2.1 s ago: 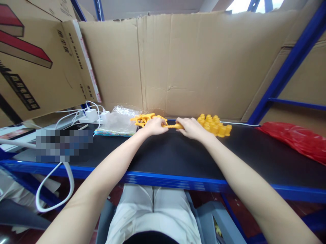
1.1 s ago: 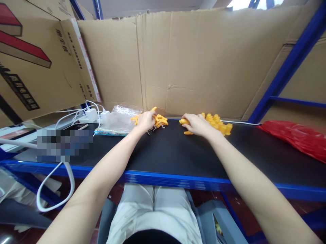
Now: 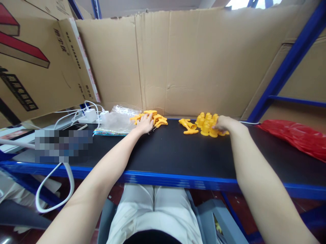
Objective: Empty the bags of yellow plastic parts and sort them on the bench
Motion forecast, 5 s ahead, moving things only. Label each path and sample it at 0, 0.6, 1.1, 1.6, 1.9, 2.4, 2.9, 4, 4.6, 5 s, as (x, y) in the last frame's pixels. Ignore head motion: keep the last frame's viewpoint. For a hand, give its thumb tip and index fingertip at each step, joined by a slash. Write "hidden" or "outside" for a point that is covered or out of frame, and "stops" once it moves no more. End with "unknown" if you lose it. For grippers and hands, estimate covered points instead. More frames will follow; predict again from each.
yellow T-handle corkscrew: (191, 131) (191, 131) (184, 133) (179, 134) (177, 129) (168, 127) (166, 123) stops
yellow flared plastic sleeve: (185, 124) (185, 124) (184, 125) (181, 127) (180, 128) (178, 129) (178, 124) (177, 124) (177, 123) (180, 122)
left hand: (153, 120)/(153, 114) (155, 121)/(155, 115) (155, 120)/(155, 114) (156, 117)/(156, 111) (166, 120)/(168, 116) (165, 129)/(167, 124) (165, 126)/(167, 119) stops
right hand: (212, 128)/(215, 128) (203, 119)/(205, 119) (185, 130)/(184, 133) (183, 134)/(179, 134) (181, 129)/(177, 130) (178, 126)/(178, 128) (175, 127)/(175, 124) (176, 126)/(176, 124) (176, 126)/(176, 124) (178, 125)/(178, 122)

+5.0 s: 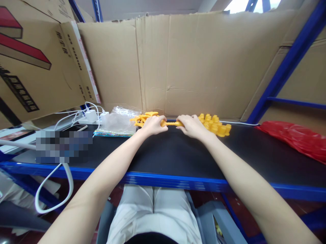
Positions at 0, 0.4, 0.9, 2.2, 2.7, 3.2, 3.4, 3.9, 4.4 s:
yellow T-handle corkscrew: (166, 123) (166, 124) (166, 125) (147, 108) (149, 113) (154, 112) (154, 112) hidden hidden
yellow flared plastic sleeve: (179, 123) (180, 124) (180, 126) (222, 132) (220, 131) hidden hidden hidden hidden
yellow T-handle corkscrew: (184, 122) (184, 122) (184, 122) (184, 122) (184, 122) (184, 122) (184, 122) (181, 120) (179, 117)
yellow flared plastic sleeve: hidden hidden hidden (192, 127) (192, 127) (191, 126) (191, 126) (188, 124) (187, 121)
yellow T-handle corkscrew: hidden hidden hidden hidden hidden hidden hidden (169, 123) (173, 130)
left hand: (165, 127)/(166, 121) (166, 127)/(166, 122) (165, 128)/(166, 123) (147, 117)/(152, 111) (155, 122)/(155, 115) (157, 123)/(157, 116) (157, 123)/(158, 116) (156, 124)/(158, 118) (155, 122)/(157, 119)
right hand: (178, 126)/(178, 123) (179, 127)/(178, 123) (179, 129)/(178, 126) (222, 132)/(223, 134) (214, 119)/(216, 119) (190, 128)/(193, 127) (187, 128)/(192, 125) (189, 126)/(191, 125) (188, 125)/(189, 123)

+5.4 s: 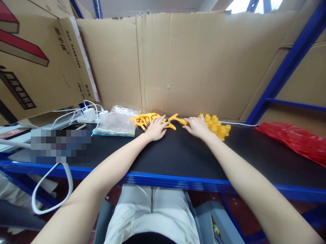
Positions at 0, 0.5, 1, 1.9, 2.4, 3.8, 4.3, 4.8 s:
yellow T-handle corkscrew: (174, 117) (163, 119) (164, 123) (165, 123) (165, 123) (151, 114) hidden hidden
yellow flared plastic sleeve: (183, 122) (173, 122) (175, 126) (175, 123) (176, 124) (195, 128) stops
left hand: (166, 129)/(170, 122) (159, 122)/(162, 114) (160, 125)/(162, 119) (164, 126)/(165, 122) (165, 125)/(165, 121) (152, 125)/(156, 115) (152, 121)/(154, 118) (152, 120)/(154, 116)
right hand: (184, 125)/(184, 122) (175, 126)/(172, 119) (174, 130)/(173, 124) (176, 125)/(176, 124) (176, 125)/(175, 123) (195, 123)/(195, 121) (193, 124)/(193, 123) (193, 125)/(193, 123)

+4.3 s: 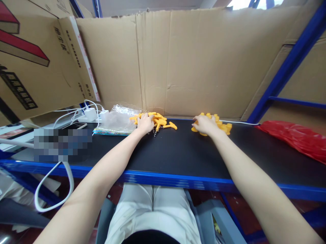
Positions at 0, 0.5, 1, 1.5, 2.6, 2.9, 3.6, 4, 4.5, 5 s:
yellow flared plastic sleeve: (195, 127) (195, 127) (195, 127) (194, 127) (195, 126) (194, 127) (192, 128) (184, 129) (181, 128) (182, 125)
yellow T-handle corkscrew: hidden hidden hidden hidden hidden hidden (151, 117) (155, 116) (160, 123) (160, 124)
left hand: (152, 120)/(155, 117) (152, 120)/(154, 115) (149, 113)/(147, 105) (110, 119)/(98, 111) (152, 122)/(159, 117) (149, 128)/(161, 123) (153, 122)/(155, 120) (153, 118)/(154, 115) (161, 126)/(160, 123) (160, 126)/(159, 122)
right hand: (194, 123)/(194, 122) (194, 124)/(194, 122) (192, 124)/(192, 121) (192, 124)/(191, 121) (192, 127)/(191, 122) (189, 130)/(190, 124) (189, 131)/(188, 126) (182, 130)/(181, 123) (179, 132)/(181, 129) (180, 130)/(180, 126)

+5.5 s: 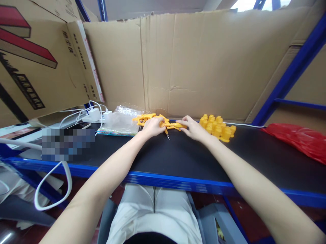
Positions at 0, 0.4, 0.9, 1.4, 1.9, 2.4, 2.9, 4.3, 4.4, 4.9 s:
right hand: (180, 128)/(175, 122) (179, 128)/(175, 121) (180, 130)/(177, 119) (180, 122)/(182, 127) (181, 127)/(182, 124) (180, 129)/(180, 121) (181, 126)/(181, 125) (182, 119)/(185, 128) (183, 119)/(185, 128) (176, 131)/(177, 122)

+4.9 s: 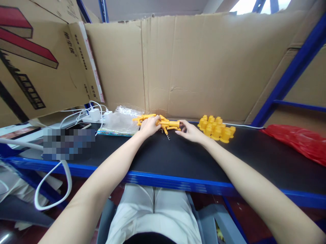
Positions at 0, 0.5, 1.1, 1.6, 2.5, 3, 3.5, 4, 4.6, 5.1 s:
yellow flared plastic sleeve: (174, 124) (173, 125) (175, 124) (192, 123) (196, 125) hidden hidden hidden hidden hidden
yellow T-handle corkscrew: (161, 122) (161, 123) (162, 122) (183, 119) (192, 122) (192, 122) (192, 122) hidden hidden hidden
yellow T-handle corkscrew: (166, 131) (166, 131) (166, 131) (166, 131) (166, 131) (165, 130) (164, 126) (164, 124) stops
left hand: (160, 125)/(161, 121) (159, 125)/(161, 121) (160, 124)/(161, 120) (166, 126)/(167, 116) (164, 132)/(168, 129) (162, 129)/(164, 127) (160, 128)/(162, 126) (161, 127)/(162, 124) (164, 127)/(164, 124) (164, 126)/(165, 123)
right hand: (175, 131)/(176, 122) (175, 131)/(175, 124) (177, 130)/(177, 123) (190, 125)/(194, 124) (187, 130)/(192, 129) (195, 128)/(195, 126) unknown

